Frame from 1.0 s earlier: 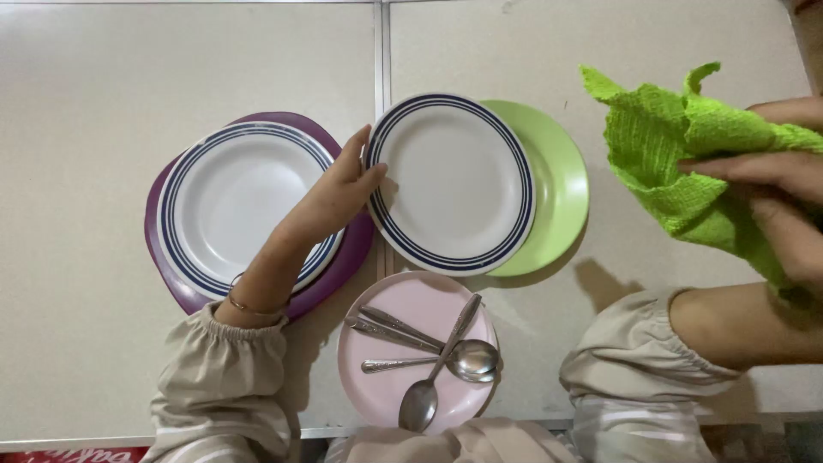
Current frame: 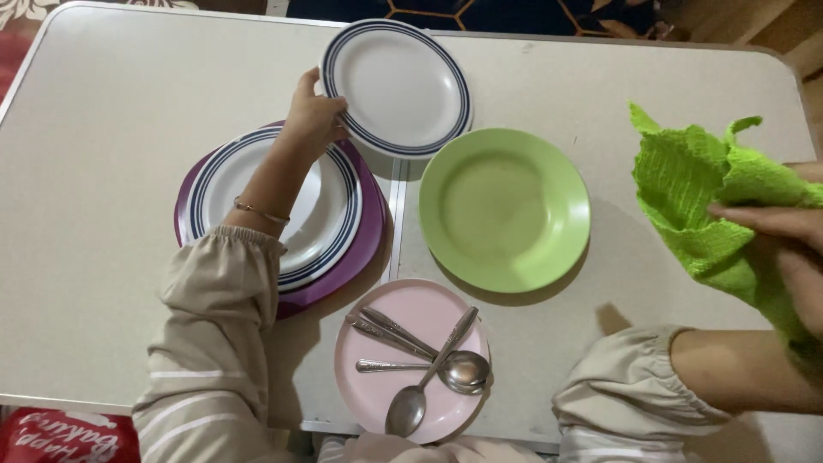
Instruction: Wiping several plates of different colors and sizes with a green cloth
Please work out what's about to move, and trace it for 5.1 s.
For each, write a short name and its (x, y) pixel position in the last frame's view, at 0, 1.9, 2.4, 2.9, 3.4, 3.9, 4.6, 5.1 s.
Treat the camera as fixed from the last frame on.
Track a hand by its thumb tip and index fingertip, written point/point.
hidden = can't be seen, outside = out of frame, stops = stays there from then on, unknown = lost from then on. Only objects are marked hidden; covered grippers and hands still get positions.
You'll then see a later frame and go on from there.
small white plate with blue rim stripes: (396, 89) (451, 153) stops
larger white plate with blue rim stripes: (274, 208) (257, 202) (317, 163) (391, 208) (377, 212) (412, 259) (431, 263) (443, 291)
green cloth: (714, 206) (696, 209) (659, 172) (477, 203) (452, 192) (386, 253) (431, 329) (477, 206)
left hand: (343, 102)/(319, 73) (219, 177)/(181, 155) (234, 129)/(230, 118) (314, 155)/(318, 147) (299, 168)/(300, 137) (340, 180)/(368, 167) (352, 183)/(382, 167) (370, 209)/(403, 190)
right hand: (769, 227)/(721, 209) (719, 226)/(696, 204) (675, 181)/(651, 167) (492, 252)/(470, 197) (492, 239)/(442, 192) (424, 318)/(362, 308) (453, 365)/(418, 356) (474, 263)/(467, 234)

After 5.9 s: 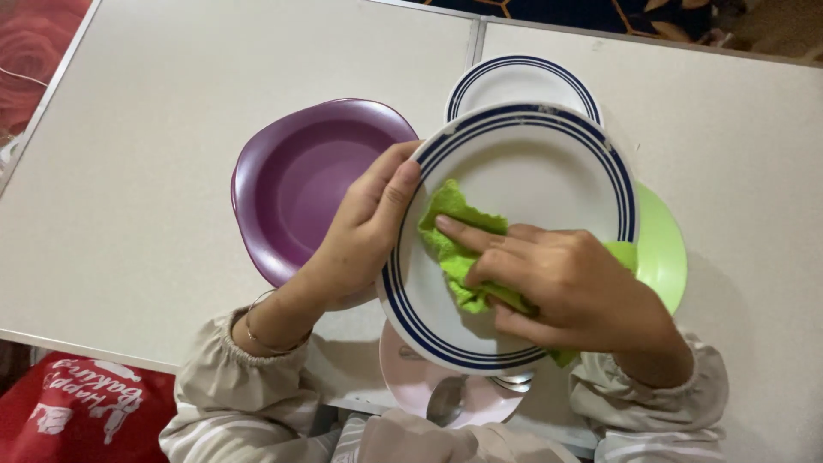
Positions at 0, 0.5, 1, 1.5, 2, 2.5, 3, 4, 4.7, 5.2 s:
larger white plate with blue rim stripes: (507, 238) (503, 191) (467, 166) (496, 236) (483, 220) (486, 157) (506, 192) (501, 200) (476, 140) (482, 215)
green cloth: (469, 251) (454, 271) (559, 250) (459, 249) (559, 183) (461, 182) (442, 200) (612, 133) (605, 147) (615, 177)
left hand: (411, 164)/(441, 153) (376, 147)/(405, 131) (325, 124)/(356, 113) (406, 159)/(430, 154) (384, 166)/(411, 149) (344, 151)/(371, 124) (371, 166)/(401, 146) (390, 222)/(411, 176) (341, 189)/(343, 145) (407, 223)/(437, 170)
right hand: (477, 308)/(479, 290) (460, 317)/(472, 307) (558, 276)/(542, 254) (469, 307)/(470, 288) (541, 243)/(532, 207) (455, 250)/(441, 219) (426, 258)/(404, 223) (600, 157)/(638, 91) (579, 126)/(639, 59) (590, 175)/(601, 105)

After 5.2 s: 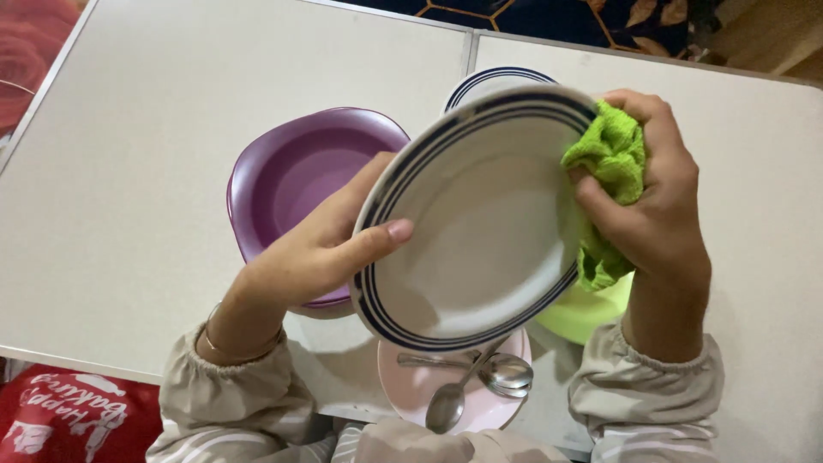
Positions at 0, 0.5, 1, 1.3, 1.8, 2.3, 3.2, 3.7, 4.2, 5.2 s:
larger white plate with blue rim stripes: (478, 217) (466, 243) (469, 142) (466, 250) (442, 157) (428, 134) (534, 121) (494, 237) (432, 149) (440, 197)
green cloth: (607, 180) (573, 195) (610, 159) (585, 204) (591, 178) (458, 225) (667, 196) (487, 203) (445, 236) (533, 159)
left hand: (405, 226)/(433, 173) (406, 193)/(436, 199) (325, 155)/(349, 118) (392, 208)/(430, 181) (288, 137)/(338, 122) (315, 134)/(341, 111) (351, 155)/(391, 156) (403, 189)/(397, 236) (269, 103)/(333, 97) (305, 134)/(360, 157)
right hand: (583, 178)/(592, 109) (543, 184)/(557, 120) (578, 125)/(629, 73) (541, 197)/(553, 120) (557, 153)/(597, 96) (425, 280)/(427, 203) (702, 103)/(732, 104) (444, 229)/(458, 156) (429, 300)/(413, 227) (500, 188)/(521, 104)

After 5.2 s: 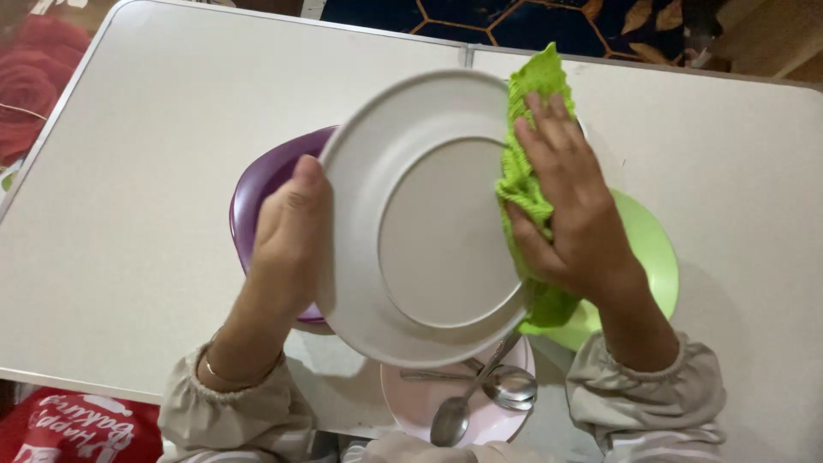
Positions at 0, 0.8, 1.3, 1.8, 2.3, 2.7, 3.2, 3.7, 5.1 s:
larger white plate with blue rim stripes: (440, 219) (521, 75) (528, 121) (504, 147) (509, 133) (515, 137) (511, 131) (512, 128) hidden
purple squarish plate: (309, 221) (309, 221) (309, 221) (309, 221) (309, 221) (309, 221) (309, 221) (327, 217) (418, 263)
green cloth: (531, 180) (610, 184) (589, 174) (582, 186) (590, 186) (591, 195) (586, 175) (585, 176) (601, 233)
left hand: (306, 161)/(360, 180) (275, 162)/(332, 168) (48, 206)/(128, 152) (136, 323)/(89, 147) (122, 279)/(69, 128) (53, 175)/(91, 119) (260, 179)/(242, 135) (267, 192)/(230, 158) (343, 203)/(353, 157)
right hand: (499, 208)/(518, 127) (609, 129)/(650, 135) (594, 120)/(605, 108) (579, 144)/(597, 116) (582, 151)/(603, 124) (589, 157)/(609, 130) (588, 137)/(610, 109) (585, 142)/(604, 114) (630, 321)/(657, 273)

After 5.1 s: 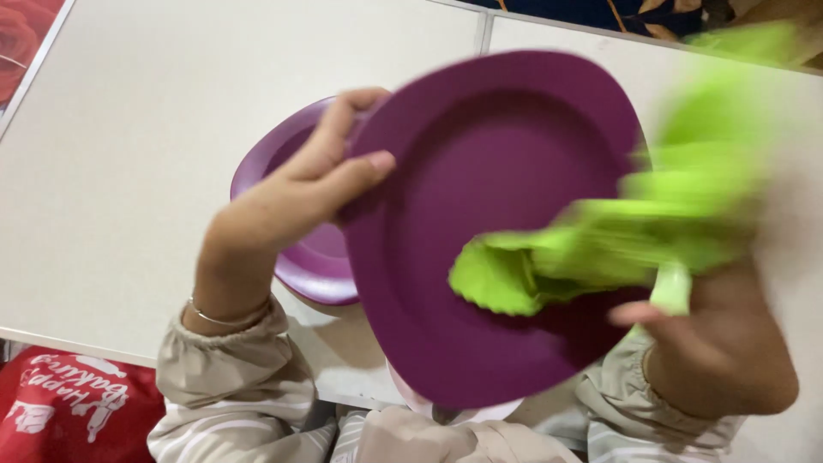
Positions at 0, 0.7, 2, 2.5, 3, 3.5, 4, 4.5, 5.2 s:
purple squarish plate: (495, 225) (526, 168) (487, 201) (488, 215) (502, 245) (493, 200) (509, 265) (501, 253) (507, 228)
green cloth: (643, 212) (599, 193) (479, 298) (486, 229) (524, 167) (442, 213) (517, 154) (586, 155) (608, 134)
left hand: (385, 158)/(397, 108) (390, 153)/(397, 94) (386, 132)/(402, 96) (393, 148)/(420, 114) (413, 154)/(441, 135) (399, 146)/(426, 113) (453, 206)/(483, 163) (407, 187)/(441, 138) (403, 189)/(435, 127)
right hand: (666, 305)/(698, 257) (606, 241)/(586, 188) (481, 333)/(462, 316) (503, 274)/(482, 243) (538, 228)/(525, 179) (463, 259)/(435, 222) (505, 212)/(522, 135) (584, 171)/(619, 85) (572, 161)/(629, 81)

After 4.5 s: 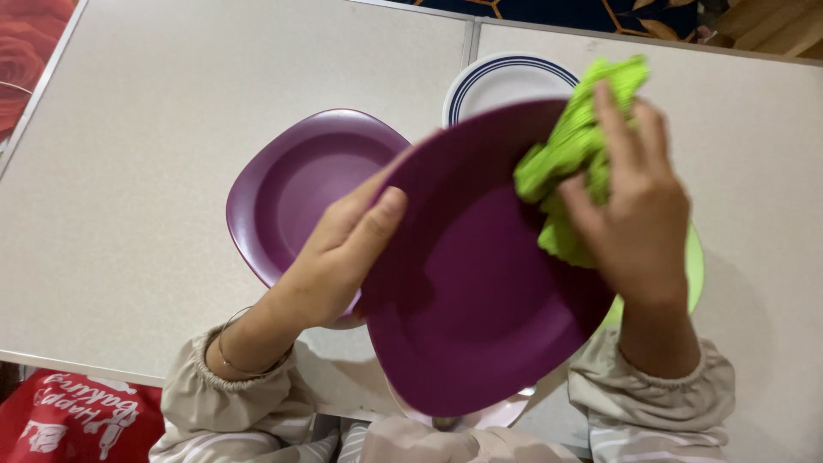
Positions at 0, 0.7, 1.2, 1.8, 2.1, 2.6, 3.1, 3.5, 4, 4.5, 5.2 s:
purple squarish plate: (491, 255) (492, 228) (436, 156) (437, 130) (476, 142) (546, 256) (457, 151) (425, 138) (520, 166) (456, 228) (432, 152)
green cloth: (579, 154) (599, 133) (579, 174) (512, 260) (649, 151) (462, 254) (482, 307) (509, 272) (745, 129) (491, 142) (507, 233)
left hand: (399, 195)/(432, 147) (395, 197)/(425, 136) (314, 143)/(342, 124) (293, 129)/(308, 91) (336, 179)/(348, 137) (446, 265)/(484, 212) (336, 142)/(263, 47) (242, 109)/(230, 32) (336, 110)/(340, 90) (374, 139)/(393, 146) (239, 83)/(270, 93)
right hand: (578, 171)/(605, 85) (566, 162)/(615, 81) (581, 163)/(611, 104) (535, 315)/(509, 241) (643, 183)/(659, 98) (463, 294)/(467, 264) (504, 355)/(456, 295) (525, 265)/(512, 250) (709, 128)/(760, 101) (477, 211)/(491, 158) (527, 274)/(513, 241)

